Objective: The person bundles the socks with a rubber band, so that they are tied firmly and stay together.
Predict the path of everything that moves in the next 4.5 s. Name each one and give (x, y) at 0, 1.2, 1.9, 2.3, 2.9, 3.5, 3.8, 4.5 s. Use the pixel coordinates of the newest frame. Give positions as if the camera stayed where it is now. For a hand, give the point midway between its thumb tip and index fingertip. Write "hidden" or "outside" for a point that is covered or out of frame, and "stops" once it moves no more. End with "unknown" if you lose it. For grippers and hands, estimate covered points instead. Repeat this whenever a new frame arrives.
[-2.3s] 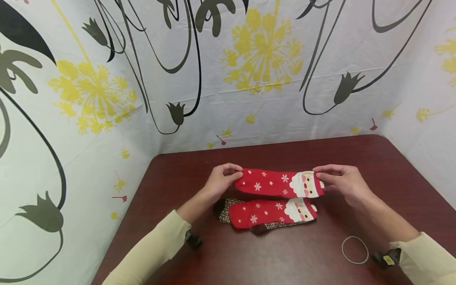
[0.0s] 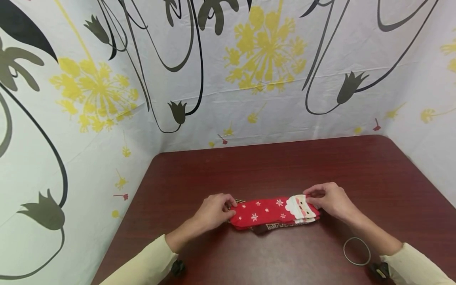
red Santa sock: (274, 211) (283, 210) (283, 210) (283, 210) (283, 210) (270, 203) (269, 204) (257, 205)
stack of red and brown socks: (269, 223) (269, 223) (269, 223) (269, 223) (269, 223) (273, 212) (271, 211) (268, 211)
pale rubber band: (357, 251) (357, 251) (357, 251) (357, 251) (359, 247) (340, 224) (341, 212) (341, 213)
left hand: (240, 211) (280, 191) (301, 211) (302, 215) (301, 216) (300, 214) (300, 213) (300, 211)
right hand: (309, 199) (345, 201) (353, 232) (354, 238) (359, 234) (354, 217) (352, 208) (337, 206)

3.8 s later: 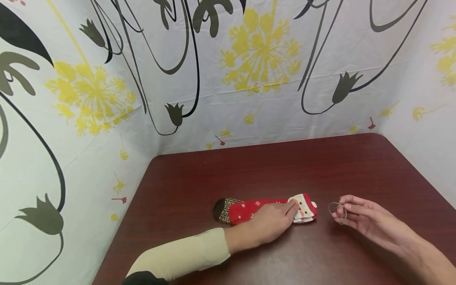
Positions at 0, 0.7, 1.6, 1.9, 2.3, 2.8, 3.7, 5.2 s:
red Santa sock: (265, 204) (253, 205) (274, 201) (268, 195) (270, 199) (246, 205) (238, 204) (272, 193)
pale rubber band: (338, 211) (337, 211) (314, 202) (306, 199) (289, 200) (289, 197) (293, 199) (287, 203)
left hand: (298, 212) (298, 210) (293, 198) (286, 191) (291, 196) (291, 204) (288, 198) (286, 189)
right hand: (348, 206) (333, 205) (312, 199) (304, 197) (293, 189) (288, 188) (283, 200) (287, 195)

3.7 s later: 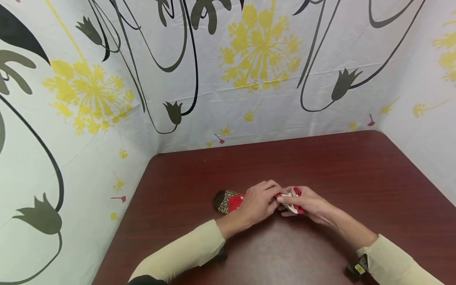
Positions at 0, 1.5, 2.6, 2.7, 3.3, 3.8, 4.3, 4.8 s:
red Santa sock: (238, 201) (271, 190) (266, 191) stops
pale rubber band: (293, 196) (287, 201) (287, 197) (286, 197) (286, 196) (285, 197) (277, 205) (266, 218)
left hand: (288, 196) (286, 186) (283, 185) (284, 185) (283, 186) (279, 184) (282, 189) (284, 191)
right hand: (283, 198) (287, 193) (292, 190) (292, 189) (290, 189) (296, 207) (280, 224) (266, 230)

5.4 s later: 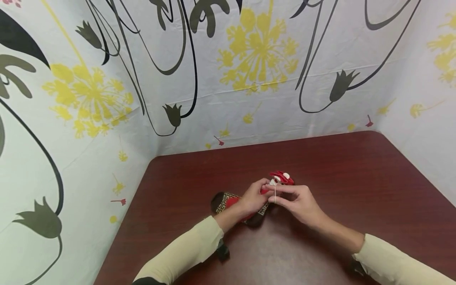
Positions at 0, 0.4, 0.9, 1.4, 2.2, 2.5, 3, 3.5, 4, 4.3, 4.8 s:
red Santa sock: (264, 192) (262, 191) (261, 190) (261, 191) (261, 192) (264, 197) (266, 198) (264, 197) (265, 199) stops
pale rubber band: (275, 194) (277, 186) (279, 191) (282, 189) (277, 191) (280, 192) (285, 193) (281, 193) (279, 200) stops
left hand: (280, 190) (278, 186) (275, 180) (278, 182) (279, 184) (280, 186) (286, 196) (282, 195) stops
right hand: (272, 194) (287, 182) (296, 180) (291, 179) (286, 182) (286, 181) (283, 187) (280, 190) (281, 193) stops

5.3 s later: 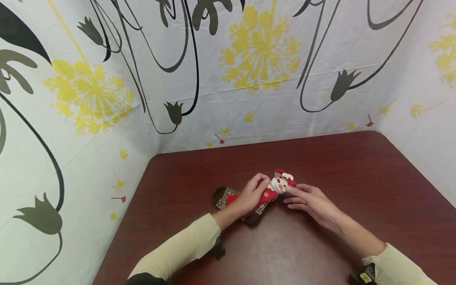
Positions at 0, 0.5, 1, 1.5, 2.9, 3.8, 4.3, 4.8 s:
red Santa sock: (266, 197) (261, 203) (258, 209) (258, 209) (256, 212) (256, 213) (257, 212) (266, 212)
stack of red and brown socks: (259, 205) (259, 207) (257, 212) (257, 212) (256, 215) (255, 215) (256, 216) (263, 217)
pale rubber band: (274, 188) (274, 191) (273, 195) hidden hidden hidden (273, 201) (276, 199)
left hand: (275, 181) (277, 182) (277, 190) (281, 191) (280, 193) (278, 197) (278, 192) (282, 188)
right hand: (293, 185) (285, 185) (282, 190) (281, 191) (281, 193) (278, 195) (276, 194) (283, 188)

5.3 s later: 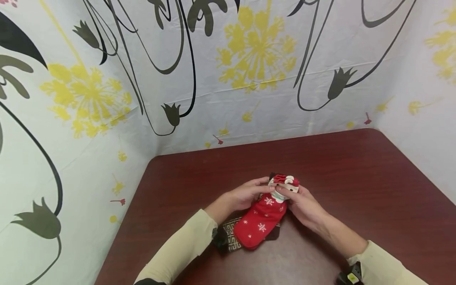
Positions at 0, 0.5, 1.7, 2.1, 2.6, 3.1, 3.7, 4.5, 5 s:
red Santa sock: (266, 213) (270, 214) (273, 214) (272, 213) (273, 214) (273, 216) (273, 211) (277, 197) (273, 190)
stack of red and brown socks: (264, 218) (267, 219) (270, 220) (269, 220) (270, 219) (270, 220) (270, 217) (272, 203) (267, 193)
pale rubber band: (278, 197) (281, 198) (281, 195) (280, 194) (283, 195) (284, 198) (284, 192) (293, 185) (290, 183)
left hand: (280, 186) (283, 184) (283, 187) (283, 186) (283, 193) (286, 203) (279, 217) (252, 214) (240, 195)
right hand: (280, 184) (283, 185) (286, 188) (286, 185) (286, 181) (285, 182) (288, 175) (302, 170) (304, 172)

